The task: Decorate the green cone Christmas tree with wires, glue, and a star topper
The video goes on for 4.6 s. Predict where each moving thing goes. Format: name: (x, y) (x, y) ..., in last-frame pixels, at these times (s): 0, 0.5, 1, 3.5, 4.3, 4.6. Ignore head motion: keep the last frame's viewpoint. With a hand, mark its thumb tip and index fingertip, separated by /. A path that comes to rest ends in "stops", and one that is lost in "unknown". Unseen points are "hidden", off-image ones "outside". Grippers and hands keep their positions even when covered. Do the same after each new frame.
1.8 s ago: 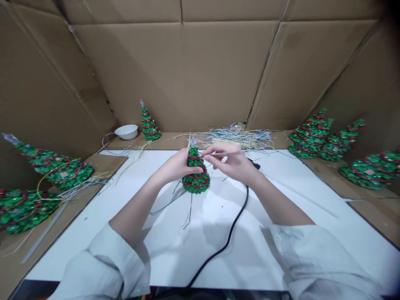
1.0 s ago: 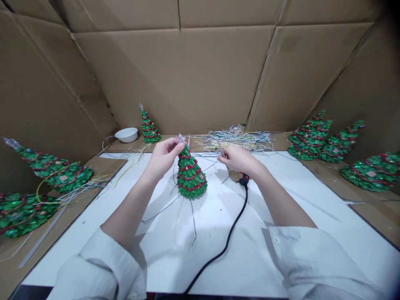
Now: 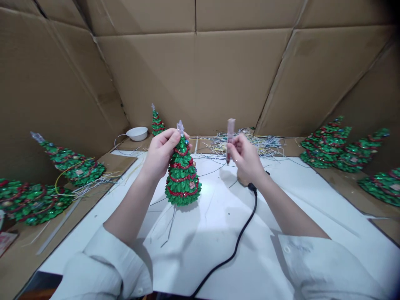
green cone Christmas tree with star topper: (182, 171) (192, 178) (191, 178) (165, 154) (169, 171) (175, 174)
pink metal tweezers: (230, 140) (230, 171) (229, 173) hidden hidden hidden
left hand: (183, 132)/(186, 138) (195, 140)/(197, 146) (195, 141)/(197, 146) (137, 128)/(146, 128) (151, 122)/(163, 134) (175, 132)/(180, 140)
right hand: (227, 145)/(226, 147) (216, 171)/(212, 167) (215, 173)/(208, 170) (196, 170)/(197, 185) (214, 167)/(213, 173) (216, 168)/(215, 172)

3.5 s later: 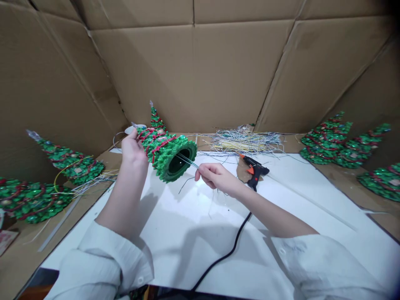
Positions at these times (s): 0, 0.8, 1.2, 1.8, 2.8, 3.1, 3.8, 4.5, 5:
green cone Christmas tree with star topper: (164, 152) (167, 168) (174, 171) (178, 175) (186, 178) (185, 176) stops
black and orange hot glue gun: (255, 168) (255, 168) (255, 168) (255, 168) (255, 168) (257, 167) (258, 167) (276, 173) (280, 175)
left hand: (135, 126)/(144, 125) (148, 118)/(160, 131) (173, 129)/(179, 137) (175, 133)/(178, 139) (180, 136)/(187, 143) stops
right hand: (195, 167)/(196, 182) (214, 164)/(213, 170) (215, 165)/(214, 169) (191, 186)/(194, 161) (211, 185)/(213, 172) (249, 187)/(250, 181) (247, 185)/(247, 181) (276, 190)/(272, 191) (290, 197)/(279, 194)

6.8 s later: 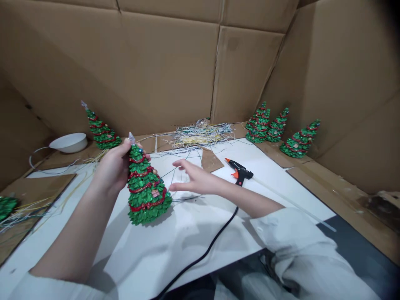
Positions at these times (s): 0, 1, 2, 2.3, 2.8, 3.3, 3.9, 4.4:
green cone Christmas tree with star topper: (146, 188) (170, 153) (145, 179) (145, 180) (138, 184) stops
left hand: (130, 141)/(139, 147) (149, 185)/(150, 178) (119, 180)/(130, 174) (116, 178)/(133, 175) (127, 183)/(130, 179) (129, 185)/(128, 184) stops
right hand: (169, 188)/(172, 168) (178, 144)/(172, 149) (170, 154)/(172, 154) (171, 153)/(175, 156) (197, 131)/(197, 132) (193, 139)/(195, 136) (184, 142)/(185, 138) (180, 141)/(180, 137)

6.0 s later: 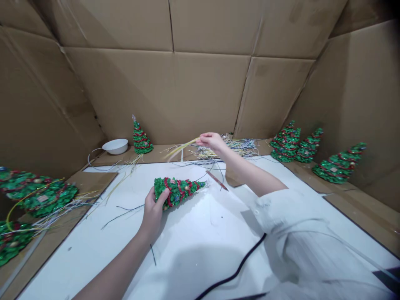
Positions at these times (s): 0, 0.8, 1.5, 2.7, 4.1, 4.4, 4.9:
yellow and white LED wire pair: (186, 144) (190, 155) (235, 141) (212, 162) (216, 168) (215, 140) (209, 169)
loose yellow and white wire pair: (176, 152) (186, 167) stops
left hand: (169, 188)/(169, 186) (168, 185)/(168, 186) (170, 187)/(170, 192) (152, 182)/(156, 178) (162, 186)/(168, 181) (156, 186)/(160, 182) (161, 187)/(167, 181)
right hand: (201, 139)/(201, 138) (205, 152)/(200, 153) (229, 163)/(224, 151) (215, 161)/(209, 161) (211, 158)/(215, 169) (226, 152)/(219, 142) (215, 170)/(205, 168)

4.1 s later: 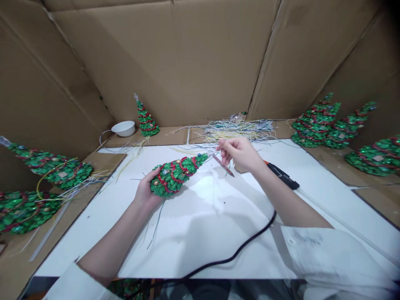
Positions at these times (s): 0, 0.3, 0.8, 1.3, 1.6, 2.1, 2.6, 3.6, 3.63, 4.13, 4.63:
green cone Christmas tree with star topper: (175, 174) (170, 172) (174, 175) (175, 176) (174, 177) (174, 177) (173, 177) (176, 179) (176, 179) (178, 182) (178, 184)
yellow and white LED wire pair: (219, 152) (220, 119) (212, 154) (205, 164) (204, 163) (202, 161) (199, 166) (198, 169) (198, 169) (197, 171) hidden
left hand: (163, 169)/(170, 164) (157, 169)/(161, 165) (161, 170)/(167, 164) (166, 172)/(169, 170) (168, 172)/(171, 171) (168, 172)/(172, 171) (167, 171)/(170, 171) (170, 173)/(174, 173) (171, 173)/(174, 173) (177, 174)/(180, 175) (177, 177)/(185, 175)
right hand: (214, 141)/(218, 153) (232, 134)/(225, 122) (219, 155)/(208, 152) (217, 159)/(211, 163) (220, 163)/(206, 166) (210, 162)/(198, 162) (202, 164)/(201, 167) (200, 165)/(199, 168) (200, 165)/(199, 168) (200, 170)/(199, 174) unknown

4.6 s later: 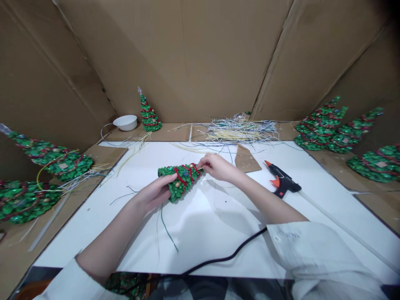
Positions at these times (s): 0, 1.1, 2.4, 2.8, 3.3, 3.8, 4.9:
left hand: (180, 174)/(187, 172) (178, 175)/(187, 173) (170, 175)/(184, 177) (171, 175)/(184, 178) (171, 175)/(182, 179) (172, 174)/(184, 178) (173, 173)/(185, 177)

